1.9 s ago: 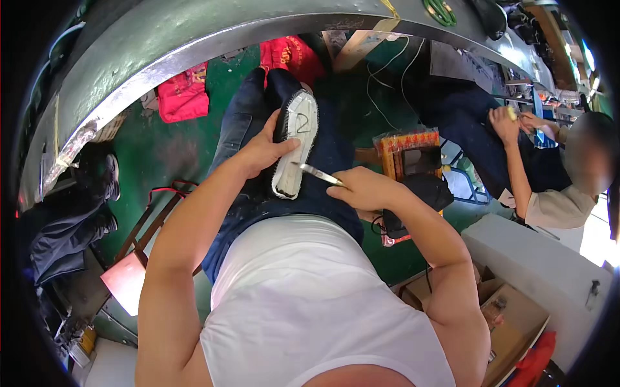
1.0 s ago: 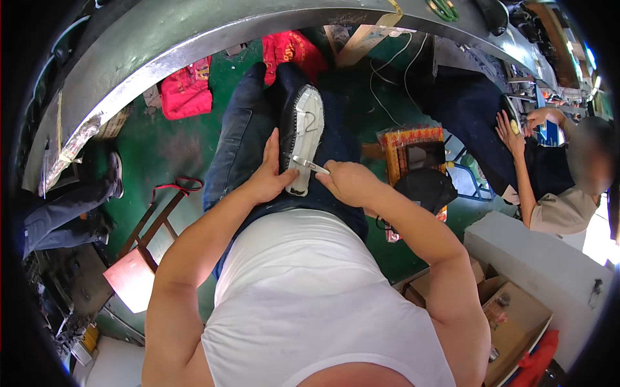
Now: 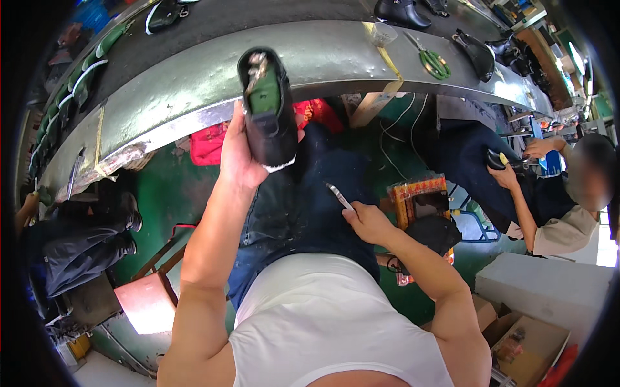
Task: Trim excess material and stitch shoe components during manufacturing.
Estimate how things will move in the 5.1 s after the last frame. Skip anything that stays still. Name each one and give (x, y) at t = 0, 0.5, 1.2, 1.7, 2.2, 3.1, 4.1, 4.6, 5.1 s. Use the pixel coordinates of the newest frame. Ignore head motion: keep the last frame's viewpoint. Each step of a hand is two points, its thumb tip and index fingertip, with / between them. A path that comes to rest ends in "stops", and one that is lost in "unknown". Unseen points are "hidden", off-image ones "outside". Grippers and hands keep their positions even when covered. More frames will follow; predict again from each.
black shoe with white insole on a green last: (268, 108) (279, 87) (297, 2) outside outside outside hidden hidden hidden
metal lasting pliers with yellowish handles: (343, 200) (339, 226) (339, 226) (339, 226) (339, 226) (339, 226) (329, 207) (316, 198) (333, 203)
black shoe with white insole on a green last: hidden hidden outside outside outside (229, 119) (306, 201) (294, 206) (303, 208)
left hand: (241, 105)/(280, 94) (246, 83)/(292, 79) outside outside outside (234, 167)/(204, 126) (302, 174)/(301, 151) (287, 180)/(288, 158) (303, 174)/(302, 159)
right hand: (344, 209)/(351, 216) (324, 200)/(343, 149) (317, 79)/(336, 36) (331, 91)/(341, 62) (332, 93)/(345, 80) (335, 202)/(342, 181) (335, 226)/(330, 222) (317, 213)/(319, 209) (337, 220)/(341, 218)

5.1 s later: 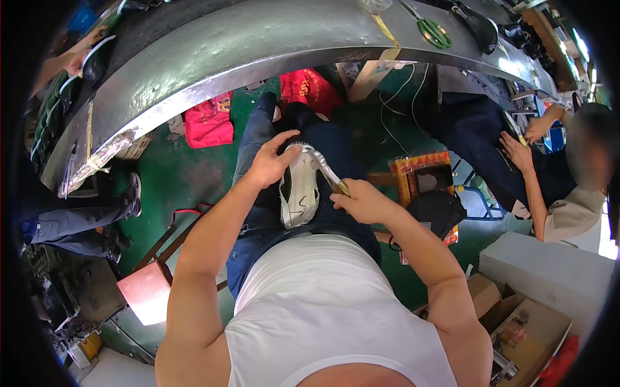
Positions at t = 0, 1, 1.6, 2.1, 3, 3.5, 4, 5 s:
metal lasting pliers with yellowish handles: (332, 178) (329, 147) (332, 186) (325, 193) (343, 164) (323, 160) (326, 188) (351, 190)
black shoe with white insole on a green last: (298, 184) (303, 181) (317, 175) (308, 167) (310, 170) (312, 171) (312, 173) (314, 167)
left hand: (298, 148)/(297, 133) (291, 193)/(287, 161) (306, 198)/(287, 172) (284, 165)/(284, 166) (304, 177)/(302, 154) (306, 187)/(304, 162) (307, 195)/(279, 164) (297, 177)/(295, 162)
right hand: (336, 195)/(340, 193) (331, 166)/(334, 156) (355, 203)/(350, 198) (325, 203)/(329, 195) (340, 175)/(349, 175) (326, 164)/(335, 171) (329, 192)/(339, 195) (355, 207)/(355, 203)

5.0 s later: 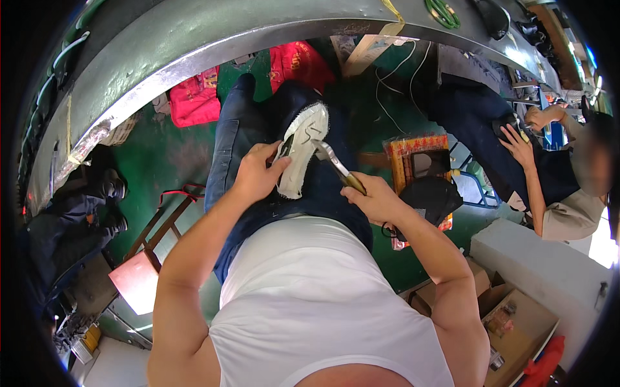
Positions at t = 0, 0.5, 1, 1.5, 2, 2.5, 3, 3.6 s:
metal lasting pliers with yellowish handles: (342, 170) (334, 168) (323, 157) (333, 157) (356, 165) (339, 185) (347, 176) (343, 179)
black shoe with white insole on a green last: (301, 149) (312, 151) (303, 150) (308, 148) (287, 143) (284, 149) (292, 152) (289, 152)
left hand: (284, 159)/(281, 143) (297, 168)/(297, 164) (280, 147)/(290, 135) (303, 153)/(289, 124) (274, 119)/(286, 124) (276, 119)/(284, 127) (292, 124)/(284, 131) (283, 117)/(275, 132)
right hand: (345, 192)/(346, 187) (347, 185)/(344, 169) (336, 169)/(343, 161) (348, 168)/(352, 156) (351, 185)/(349, 183) (352, 202)/(350, 186) (369, 190)/(365, 165) (364, 193)/(360, 169)

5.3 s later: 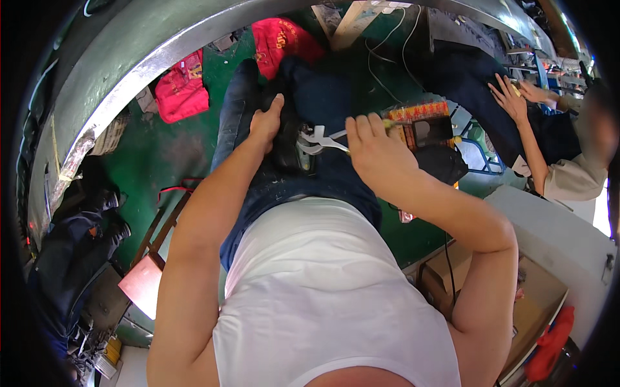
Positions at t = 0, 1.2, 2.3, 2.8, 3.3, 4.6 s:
metal lasting pliers with yellowish handles: (341, 140) (338, 138) (342, 143) (345, 152) (328, 133) (339, 153)
black shoe with white insole on a green last: (289, 135) (288, 136) (290, 132) (292, 132) (292, 121) (290, 128)
left hand: (280, 95)/(268, 114) (277, 97)/(268, 114) (282, 97)/(259, 115) (285, 93)/(260, 111) (279, 90)/(292, 110) (270, 96)/(288, 103)
right hand: (363, 152)/(355, 121) (361, 155)/(357, 146) (361, 158)/(364, 146) (361, 177)/(363, 167) (331, 162)/(329, 157) (362, 177)/(350, 159)

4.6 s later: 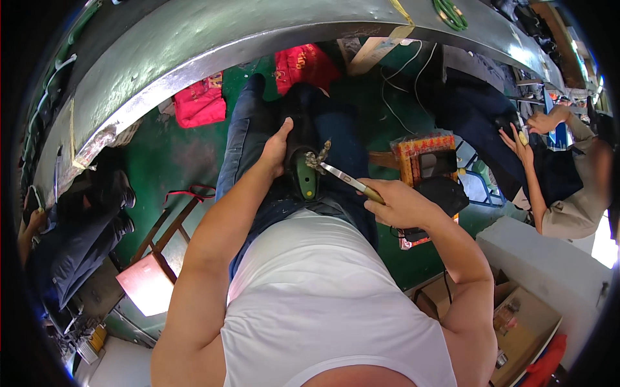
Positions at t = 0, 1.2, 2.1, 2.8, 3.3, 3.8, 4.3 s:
metal lasting pliers with yellowish handles: (349, 180) (338, 166) (345, 171) (331, 168) (340, 145) (341, 167) (336, 121)
black shoe with white insole on a green last: (303, 150) (316, 153) (321, 152) (311, 149) (317, 149) stops
left hand: (288, 118)/(304, 126) (299, 145)/(298, 142) (309, 167)/(305, 165) (295, 148)/(297, 132) (313, 153)/(295, 128) (309, 157)/(310, 125) (311, 156)/(313, 127)
right hand: (368, 204)/(358, 186) (344, 181)/(337, 182) (363, 190)/(359, 169) (335, 183)/(339, 174) (350, 155)/(353, 148) (340, 172)/(335, 179) (341, 129)/(344, 144)

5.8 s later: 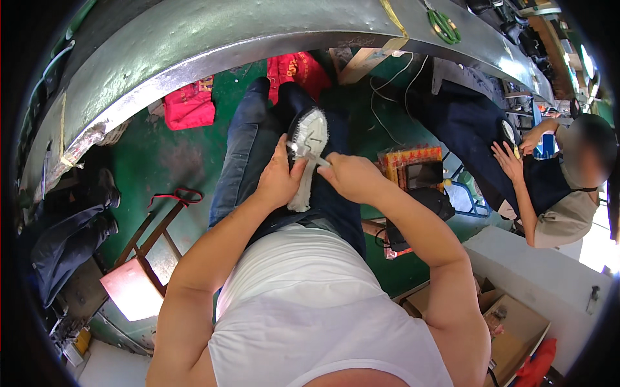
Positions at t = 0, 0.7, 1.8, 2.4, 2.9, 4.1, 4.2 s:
metal lasting pliers with yellowish handles: (318, 161) (336, 174) outside outside outside (319, 176) (317, 180)
black shoe with white insole on a green last: (306, 158) (301, 155) outside outside outside stops
black shoe with loose white lining and marked insole: hidden hidden outside outside outside (282, 172) (283, 175)
left hand: (302, 160)/(279, 134) (301, 154)/(284, 132) outside outside outside (278, 124)/(285, 117) (274, 131)/(282, 121)
right hand: (321, 166)/(332, 163) (338, 185)/(339, 191) outside outside outside (320, 191)/(311, 189) (317, 197)/(308, 195)

